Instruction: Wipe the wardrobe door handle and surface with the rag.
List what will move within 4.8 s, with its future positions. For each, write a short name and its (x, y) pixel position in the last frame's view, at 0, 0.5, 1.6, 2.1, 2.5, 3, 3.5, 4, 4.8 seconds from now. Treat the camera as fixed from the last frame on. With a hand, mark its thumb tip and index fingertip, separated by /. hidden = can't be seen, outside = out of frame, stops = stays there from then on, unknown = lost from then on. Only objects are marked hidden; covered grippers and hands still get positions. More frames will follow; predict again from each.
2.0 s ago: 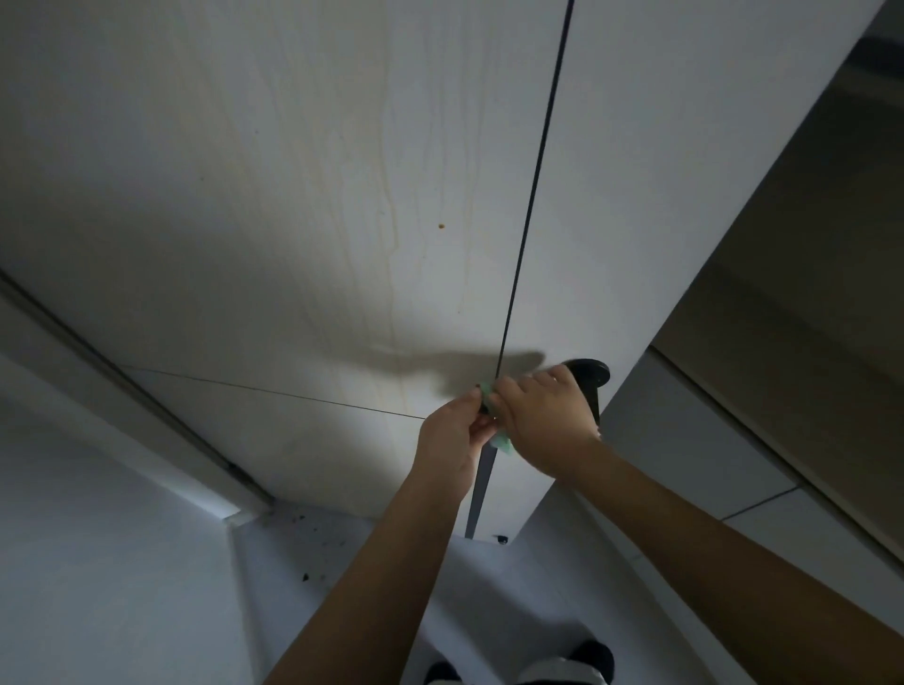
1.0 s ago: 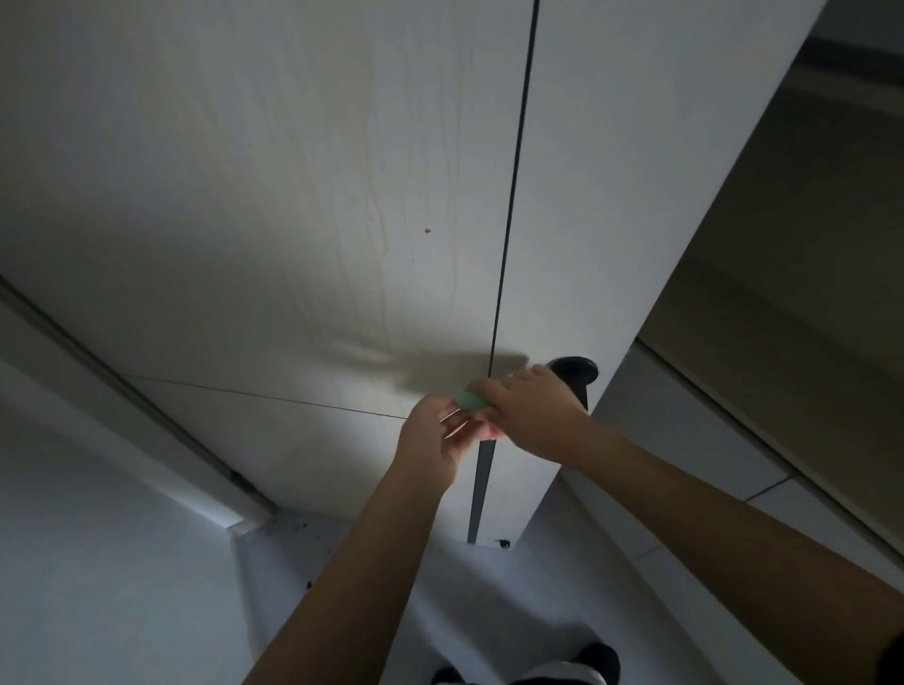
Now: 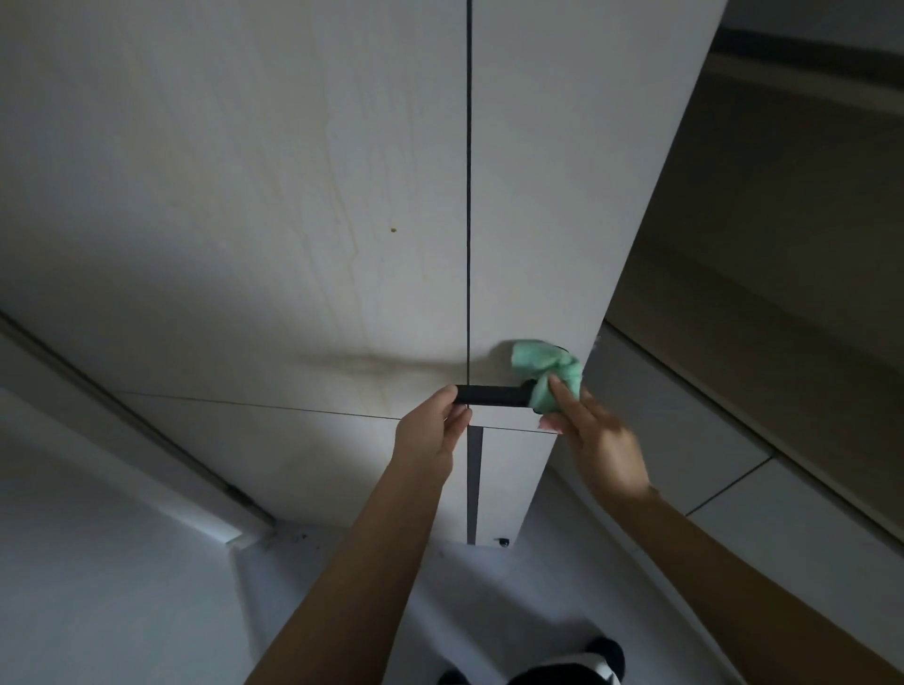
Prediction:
green and pink rag: (548, 374) (566, 377) (536, 434) (586, 413) (617, 404) (631, 554) outside outside hidden
grey door with black handle: (360, 247) (361, 243) (363, 249) (359, 252) (358, 287) (344, 363) (233, 649) outside hidden
left hand: (457, 392)/(459, 400) (459, 384)/(463, 392) (457, 387)/(461, 393) (479, 385)/(483, 384) (471, 399)/(469, 399) (415, 542)/(420, 536) outside unknown
right hand: (549, 410)/(550, 378) (563, 358)/(559, 375) (556, 376)/(521, 424) (603, 364)/(581, 398) (625, 360)/(613, 382) (621, 512)/(639, 562) outside outside unknown

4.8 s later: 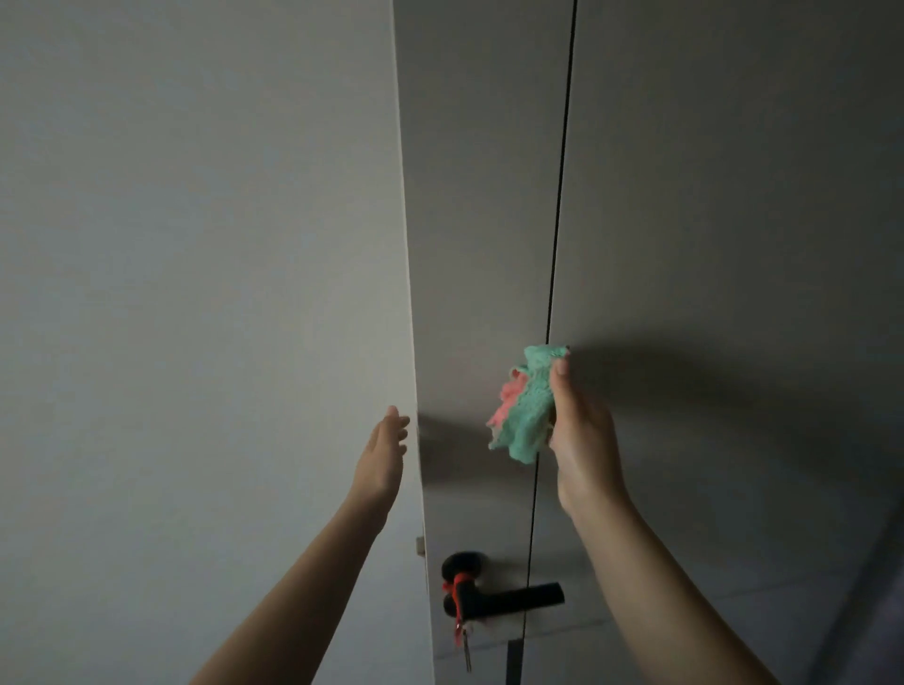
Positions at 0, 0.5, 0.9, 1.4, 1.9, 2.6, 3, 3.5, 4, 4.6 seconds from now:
green and pink rag: (528, 403) (611, 71) (581, 31) outside outside outside outside outside outside outside
grey door with black handle: (671, 410) (693, 266) (778, 111) (817, 43) (773, 58) (704, 52) (693, 46) (681, 61) (700, 76) (729, 84)
left hand: (388, 407)/(412, 416) (380, 94)/(387, 122) outside outside outside outside outside outside outside outside
right hand: (557, 358)/(524, 368) (544, 109)/(560, 57) (529, 85)/outside (547, 42)/outside outside outside outside outside outside outside

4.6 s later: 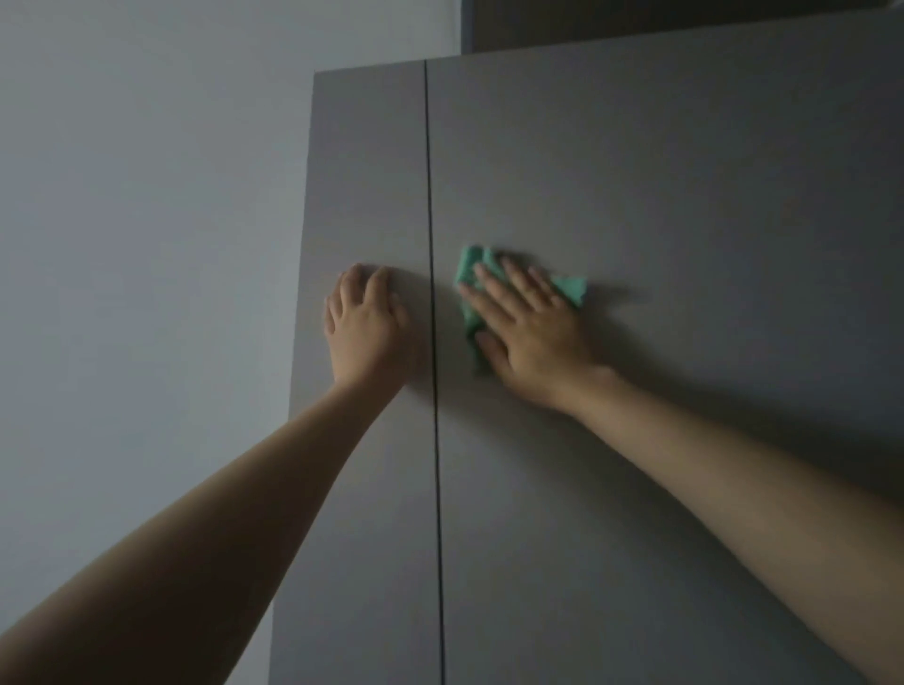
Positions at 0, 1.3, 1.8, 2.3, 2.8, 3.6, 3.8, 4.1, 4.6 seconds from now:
green and pink rag: (506, 299) (695, 373) (737, 331) (829, 257) outside outside outside outside outside
grey door with black handle: (593, 508) (752, 462) stops
left hand: (390, 292)/(381, 265) (576, 269)/(536, 233) (582, 270)/(534, 234) (668, 271)/(634, 236) (717, 276)/(663, 232) (825, 295)/(755, 239) stops
right hand: (475, 328)/(466, 285) (701, 409)/(654, 363) (720, 380)/(690, 320) (790, 244)/(780, 199) (858, 272)/(845, 228) outside outside outside outside

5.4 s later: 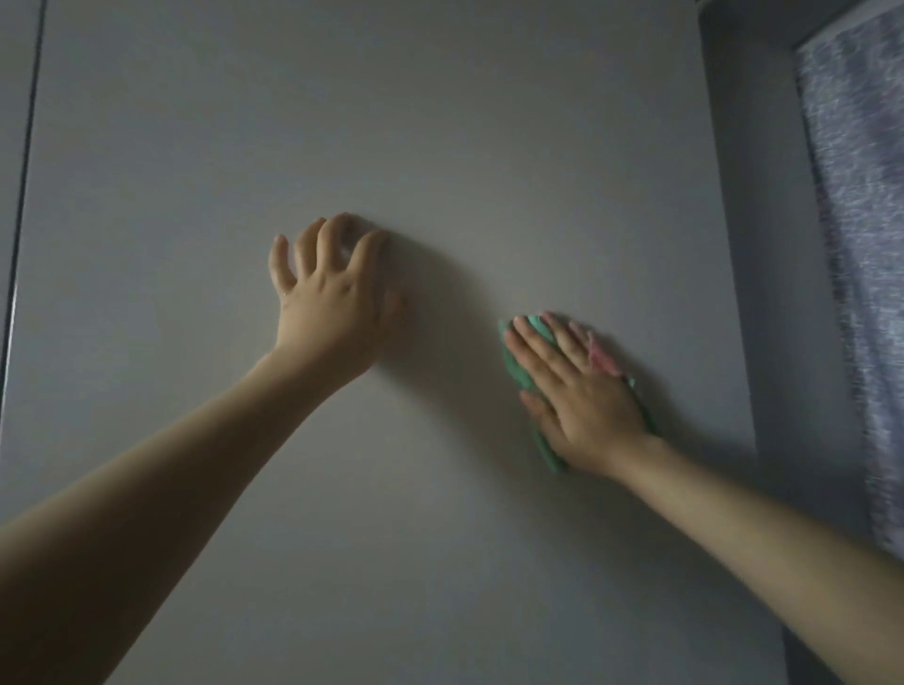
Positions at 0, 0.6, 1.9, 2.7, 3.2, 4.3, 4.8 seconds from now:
green and pink rag: (568, 387) (541, 363) (584, 470) (691, 426) (698, 437) (548, 482) (424, 461)
left hand: (398, 285)/(378, 233) (407, 313)/(376, 234) (464, 369)/(450, 311) (475, 373)/(454, 308) (473, 370)/(452, 308) (444, 379)/(436, 315) (272, 373)/(269, 320)
right hand: (520, 379)/(512, 324) (496, 362)/(488, 308) (534, 467)/(527, 408) (660, 405)/(683, 361) (670, 419)/(691, 376) (495, 481)/(487, 421) (361, 474)/(340, 412)

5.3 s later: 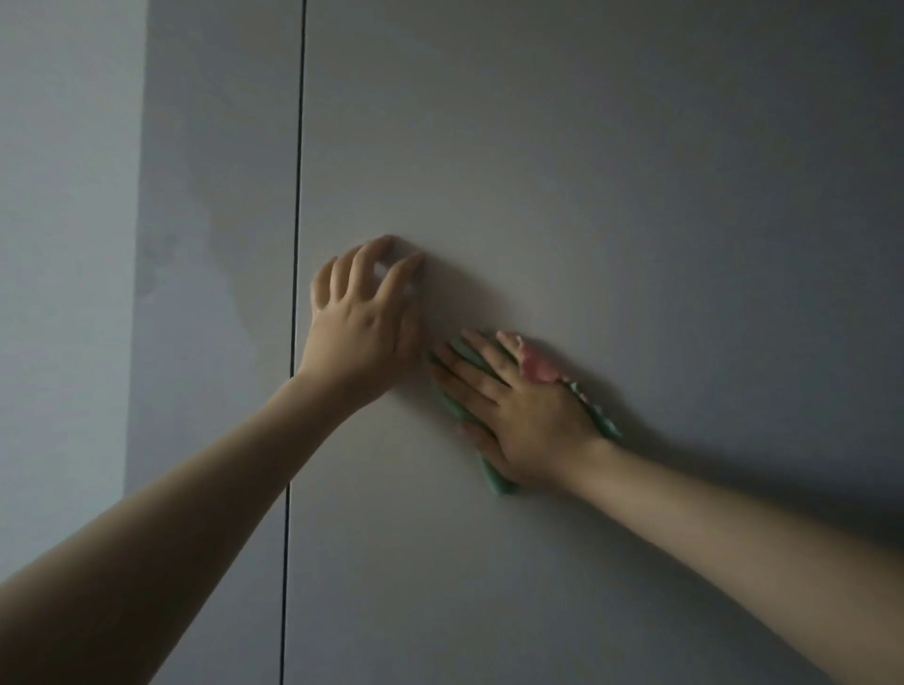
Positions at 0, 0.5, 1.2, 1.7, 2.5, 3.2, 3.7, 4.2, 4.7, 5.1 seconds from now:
green and pink rag: (516, 404) (458, 386) (392, 303) (327, 308) (287, 431) (303, 396) (294, 451) (298, 440) (347, 446) (395, 426)
left hand: (414, 309)/(408, 264) (299, 305)/(286, 249) (187, 287)/(143, 241) (177, 283)/(163, 319) (148, 351)/(182, 393) (143, 354)/(177, 401) (133, 426)/(175, 470) (127, 425)/(170, 470) (132, 426)/(177, 462) (135, 429)/(179, 463)
right hand: (458, 411)/(436, 359) (404, 397)/(383, 338) (340, 297)/(351, 235) (275, 304)/(291, 240) (244, 437)/(222, 381) (248, 402)/(254, 337) (238, 456)/(245, 392) (249, 439)/(257, 376) (297, 439)/(321, 378) (350, 412)/(380, 356)

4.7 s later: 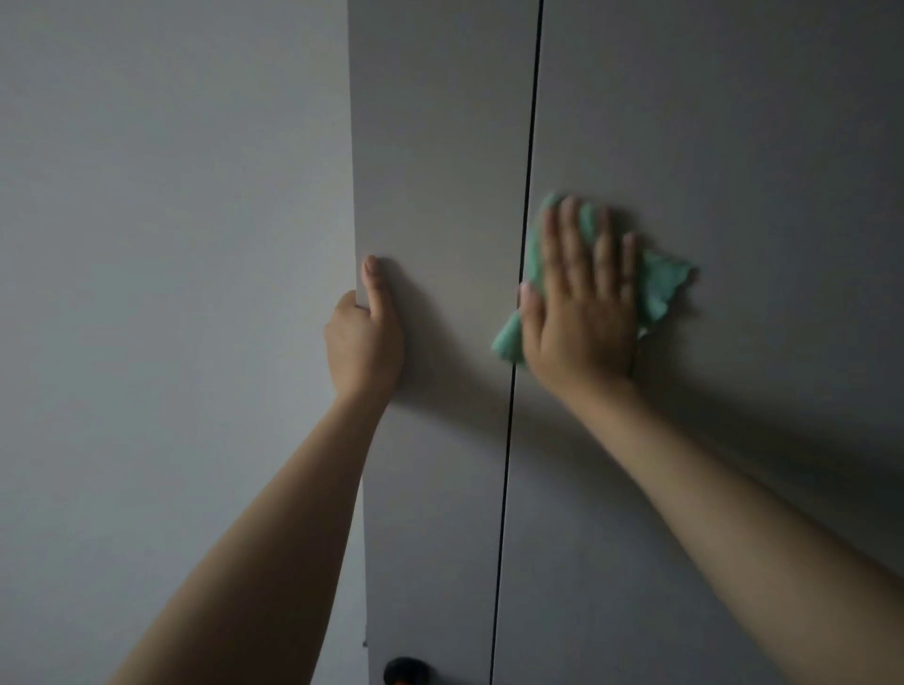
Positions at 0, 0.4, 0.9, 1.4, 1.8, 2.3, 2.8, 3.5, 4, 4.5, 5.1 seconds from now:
green and pink rag: (588, 282) (641, 263) (686, 229) (709, 216) (806, 217) (773, 229) (884, 239) outside outside outside outside
left hand: (362, 258)/(382, 304) (366, 260)/(382, 305) (364, 269)/(358, 285) (486, 254)/(442, 197) (495, 246)/(443, 191) (499, 248)/(450, 198) (675, 167)/(670, 101) (690, 168)/(665, 103) (792, 174)/(766, 102) outside outside
right hand: (528, 275)/(558, 209) (587, 248)/(628, 183) (629, 214)/(675, 144) (646, 201)/(684, 130) (752, 194)/(810, 125) (704, 225)/(738, 151) (809, 230)/(851, 156) outside outside outside outside

